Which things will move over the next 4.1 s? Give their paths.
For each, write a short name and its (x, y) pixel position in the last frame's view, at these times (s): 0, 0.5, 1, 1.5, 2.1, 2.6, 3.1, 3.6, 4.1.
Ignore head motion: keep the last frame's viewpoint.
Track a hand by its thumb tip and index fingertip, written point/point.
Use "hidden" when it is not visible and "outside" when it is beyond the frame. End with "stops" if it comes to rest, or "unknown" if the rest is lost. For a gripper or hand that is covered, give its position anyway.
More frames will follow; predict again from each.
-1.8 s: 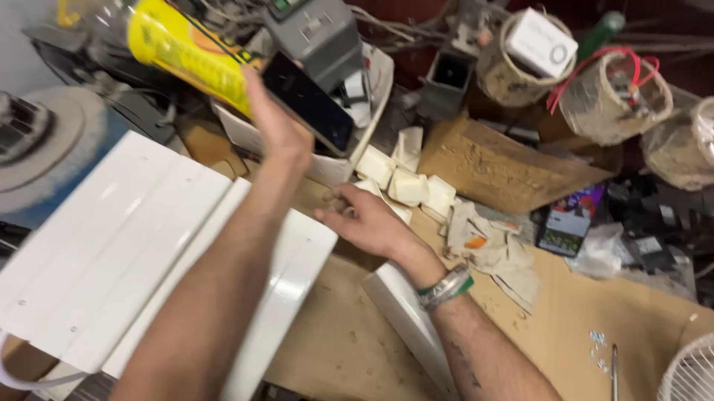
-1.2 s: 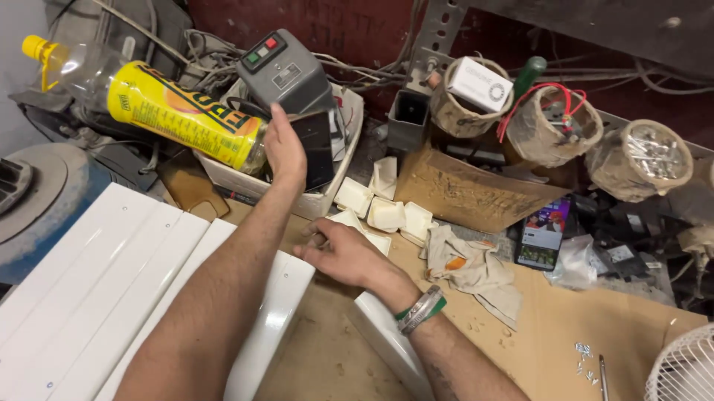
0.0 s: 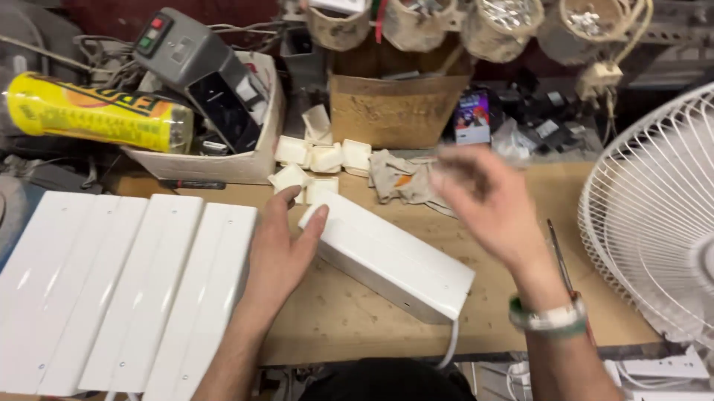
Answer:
white metal box with terminals and cable: (387, 256) (371, 269) (358, 269) (366, 257) (426, 252) stops
red-handled screwdriver: (567, 281) (567, 281) (552, 293) (569, 307) (542, 306) (541, 319) (570, 341) (569, 356) (575, 360)
left hand: (316, 214)/(290, 192) (367, 254)/(318, 216) (363, 232)/(317, 220) (356, 206)/(345, 200) (575, 256)/(578, 267) (549, 222)/(557, 230) (573, 252)/(579, 252) (537, 230)/(529, 218) (542, 219)/(536, 213)
right hand: (435, 187)/(440, 158) (494, 347)/(497, 284) (582, 325)/(602, 291) (624, 327)/(626, 305) (611, 330)/(608, 307) (622, 344)/(620, 320) (615, 366)/(608, 346) (612, 374)/(603, 367) (620, 379)/(610, 370)

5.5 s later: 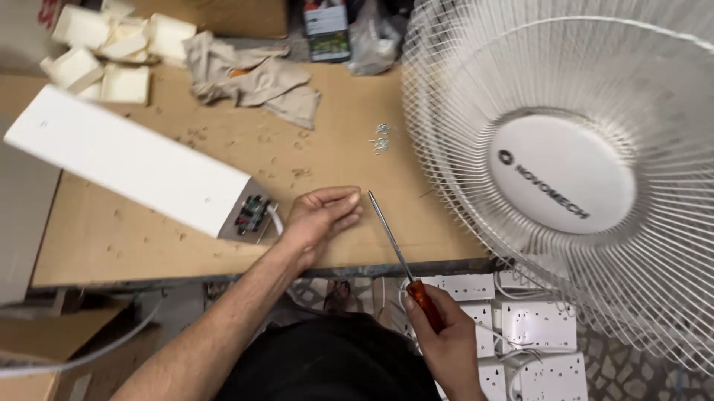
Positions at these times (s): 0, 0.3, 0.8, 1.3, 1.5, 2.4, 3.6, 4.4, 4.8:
red-handled screwdriver: (414, 283) (403, 290) (404, 302) (414, 301) (417, 303) (406, 283) hidden (401, 294) (421, 288)
left hand: (350, 199)/(356, 192) (334, 212)/(343, 209) (336, 210)/(340, 215) (366, 144)/(360, 132) (356, 171)/(349, 152) (353, 212)/(358, 201) (348, 264)/(347, 257) (365, 191)/(363, 178) (383, 146)/(379, 143)
right hand: (409, 302)/(413, 290) (400, 311)/(407, 295) (404, 322)/(411, 304) (412, 322)/(419, 305) (415, 323)/(422, 307) (406, 305)/(414, 285) unknown

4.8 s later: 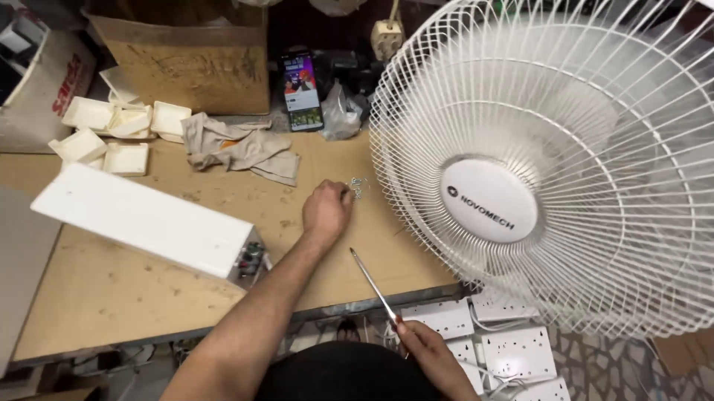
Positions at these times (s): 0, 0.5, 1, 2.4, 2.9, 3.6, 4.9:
red-handled screwdriver: (396, 319) (417, 301) (419, 309) (412, 300) (376, 259) (357, 280) (445, 317)
small cream plastic cover: (78, 147) (78, 147) (78, 147) (78, 147) (78, 147) (99, 100) (426, 313)
left hand: (351, 192)/(347, 191) (346, 198)/(342, 198) (340, 249)/(338, 246) (325, 251)/(326, 243) outside (101, 131)/(95, 126) (371, 201)/(368, 195)
right hand: (402, 327)/(396, 335) (424, 307)/(421, 321) (424, 316)/(413, 320) (413, 319)/(412, 309) (382, 293)/(390, 265) (344, 323)/(348, 292) (427, 339)/(434, 280)

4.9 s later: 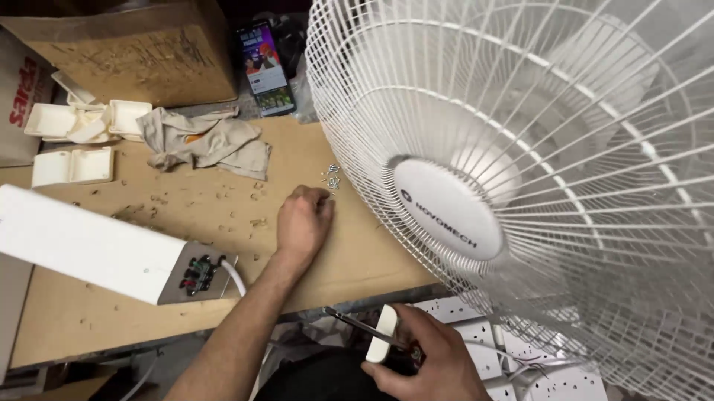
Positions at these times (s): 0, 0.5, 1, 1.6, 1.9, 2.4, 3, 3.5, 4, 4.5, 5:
red-handled screwdriver: (399, 344) (398, 339) (394, 332) (353, 257) (341, 254) (348, 297) (398, 333) (390, 329) (392, 331) (396, 326) (406, 316)
small cream plastic cover: (383, 334) (383, 329) (381, 325) (345, 262) (308, 242) stops
small silver screw: hidden hidden hidden hidden hidden hidden (309, 247) (305, 244) (307, 247) (316, 249) (342, 227)
left hand: (330, 202)/(328, 195) (332, 202)/(326, 202) (307, 170)/(303, 163) (315, 188)/(310, 186) (274, 220)/(264, 217) (289, 273)/(294, 261) (294, 250)/(302, 243) (297, 244)/(303, 251) (297, 240)/(305, 248) (307, 242)/(315, 247) (319, 263)/(294, 230)
right hand: (375, 371)/(390, 298) (375, 368)/(389, 295) (373, 364)/(384, 288) (332, 285)/(352, 250) (311, 268)/(333, 233) (329, 319)/(330, 284) (404, 359)/(397, 322) (397, 354)/(391, 320) (399, 355)/(392, 320) (394, 348)/(394, 325) (405, 339)/(406, 310)

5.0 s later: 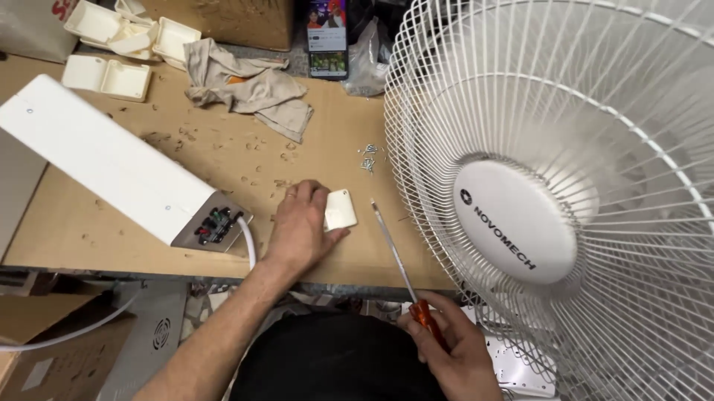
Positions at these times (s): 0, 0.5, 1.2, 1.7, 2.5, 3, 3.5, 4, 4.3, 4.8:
red-handled screwdriver: (416, 303) (404, 312) (389, 331) (390, 337) (384, 332) (394, 326) (415, 318) (410, 322) stops
small cream plastic cover: (337, 209) (323, 222) (293, 245) (291, 256) (296, 250) (296, 231) (294, 190) stops
small silver screw: (371, 202) (344, 217) (315, 239) hidden hidden (326, 240) (356, 217) (347, 222) (348, 224) (355, 228)
left hand: (341, 232)/(324, 193) (324, 234)/(316, 214) (296, 259)/(286, 239) (293, 270)/(289, 247) (285, 261)/(290, 245) (300, 245)/(292, 229) (336, 242)/(337, 224) (338, 221)/(355, 226) (340, 220)/(354, 223) (346, 228)/(356, 224)
right hand: (412, 325)/(416, 297) (408, 337)/(406, 303) (395, 355)/(391, 322) (393, 361)/(389, 325) (386, 357)/(385, 324) (394, 351)/(396, 318) (413, 342)/(418, 309) (409, 345)/(412, 313) (409, 344)/(411, 313) (423, 334)/(405, 320)

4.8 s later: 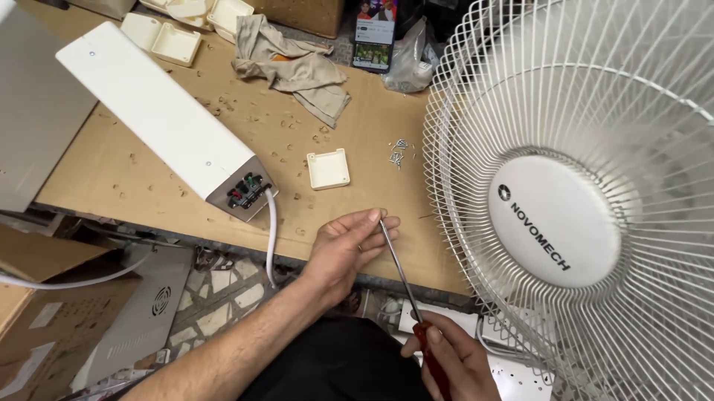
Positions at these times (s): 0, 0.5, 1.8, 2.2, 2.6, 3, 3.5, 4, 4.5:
red-handled screwdriver: (421, 323) (421, 326) (392, 337) (389, 335) (396, 337) (388, 334) (376, 311) (354, 276) (349, 257)
small cream plastic cover: (328, 169) (338, 162) (298, 228) (305, 233) (308, 240) (303, 242) (296, 227) (256, 201) (251, 191)
small silver screw: (380, 218) (389, 210) (334, 228) (328, 234) hidden hidden hidden hidden hidden
left hand: (373, 215)/(383, 214) (337, 188)/(330, 170) (290, 246)/(299, 219) (294, 251)/(302, 226) (305, 255)/(310, 241) (297, 239)/(305, 235) (302, 231)/(290, 217) (256, 198)/(266, 200) (251, 183)/(260, 190)
right hand: (433, 332)/(416, 317) (434, 336)/(419, 320) (397, 368)/(402, 325) (393, 366)/(395, 327) (397, 364)/(405, 326) (391, 363)/(396, 323) (378, 328)/(380, 316) (363, 294)/(375, 265) (356, 274)/(362, 250)

